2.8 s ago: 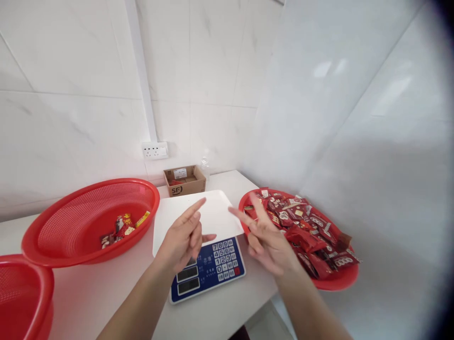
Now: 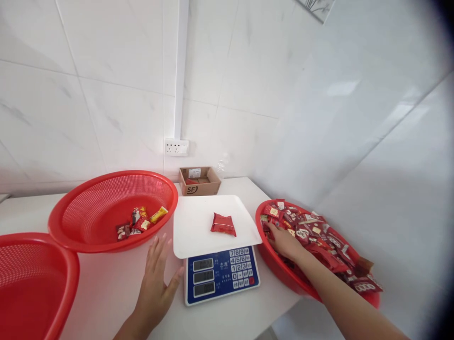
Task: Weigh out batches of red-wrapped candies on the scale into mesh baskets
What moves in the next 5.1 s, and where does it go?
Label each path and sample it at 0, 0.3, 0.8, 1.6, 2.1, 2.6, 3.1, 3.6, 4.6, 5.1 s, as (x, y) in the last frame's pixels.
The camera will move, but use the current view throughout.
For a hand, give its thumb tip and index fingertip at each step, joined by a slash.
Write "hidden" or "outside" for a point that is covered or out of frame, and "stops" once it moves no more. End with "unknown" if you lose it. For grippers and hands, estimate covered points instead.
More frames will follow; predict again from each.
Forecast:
orange-red candy packet: hidden hidden (284, 222) (235, 221) (276, 224) (280, 240) stops
bunch of small dark red candies: hidden hidden hidden hidden hidden (290, 228) (275, 210) (235, 218) (231, 217) (231, 217)
left hand: (177, 266)/(171, 241) (177, 266)/(173, 241) (177, 266)/(174, 242) (178, 268)/(180, 248) (173, 268)/(171, 246) (176, 268)/(174, 246) (176, 268)/(176, 248) (175, 268)/(175, 247) (176, 265)/(169, 243) (175, 264)/(169, 242)
right hand: (267, 236)/(264, 223) (278, 234)/(270, 224) (290, 217)/(287, 210) (244, 216)/(242, 213) (286, 214)/(281, 210) (289, 233)/(285, 223) (269, 209)/(269, 207) (225, 201)/(224, 196) (286, 234)/(280, 222) (279, 225)/(277, 219)

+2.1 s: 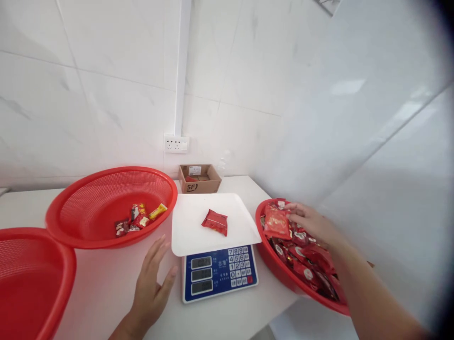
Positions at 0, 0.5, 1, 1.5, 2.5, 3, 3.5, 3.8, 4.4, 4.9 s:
orange-red candy packet: (277, 223) (278, 239) stops
bunch of small dark red candies: hidden (290, 227) (275, 209) (234, 216) (231, 215) stops
small bright red candy: hidden hidden hidden hidden hidden hidden (295, 207) (292, 201) (243, 206) (235, 211)
right hand: (287, 214)/(281, 209) (289, 233)/(285, 222) (270, 208)/(270, 206) (225, 200)/(224, 195) (286, 234)/(280, 221) (279, 224)/(277, 218) (294, 210)/(291, 208) (293, 206)/(290, 203) (238, 205)/(236, 207) (241, 204)/(238, 199)

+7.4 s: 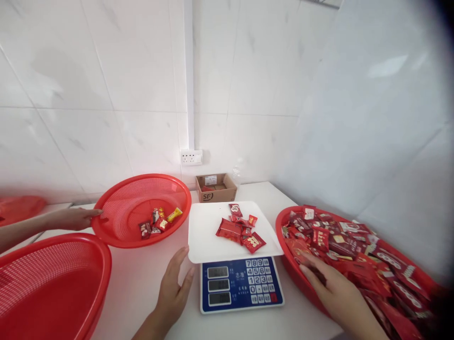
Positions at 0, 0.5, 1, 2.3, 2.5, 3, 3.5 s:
large red mesh basket: (46, 289) (46, 289) outside (118, 258) stops
red candy packet with a seam stripe: (229, 230) (229, 230) (229, 230) (237, 228) (232, 232) (213, 225) hidden
left hand: (189, 268)/(187, 250) (184, 268)/(184, 247) (134, 286)/(116, 265) (253, 246)/(241, 228) (247, 245)/(238, 227) (227, 237)/(221, 218) (206, 256)/(203, 226)
right hand: (303, 266)/(299, 255) (300, 275)/(294, 260) (301, 280)/(292, 263) stops

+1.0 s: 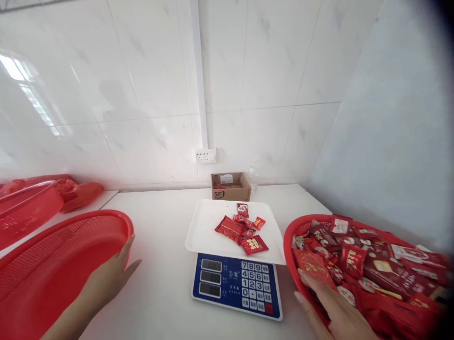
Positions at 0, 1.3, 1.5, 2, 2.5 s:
large red mesh basket: (60, 269) (131, 231) stops
red candy packet with a seam stripe: (230, 228) (237, 227) (232, 229) (210, 219) hidden
left hand: (140, 255)/(132, 237) (248, 246)/(243, 227) (242, 244)/(239, 226) (217, 231)/(218, 213) (196, 244)/(201, 218)

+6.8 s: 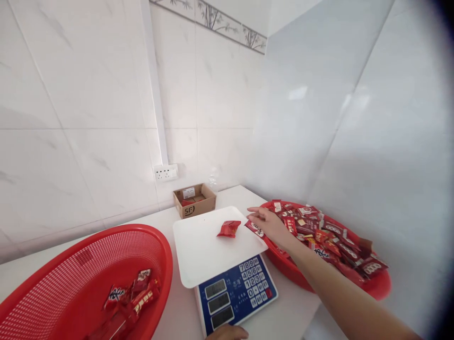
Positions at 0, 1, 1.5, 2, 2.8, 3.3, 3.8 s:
maroon candy packet: (254, 228) (242, 243) (242, 243) (242, 243) (242, 243) hidden hidden
handful of red candy packets: hidden hidden (325, 220) (280, 211) (221, 247) (209, 255) (220, 247)
right hand: (249, 216)/(245, 210) (310, 240)/(308, 232) (319, 217)/(317, 217) (272, 202)/(270, 203) (232, 219)/(231, 209) (202, 260)/(202, 235) (229, 248)/(225, 232)

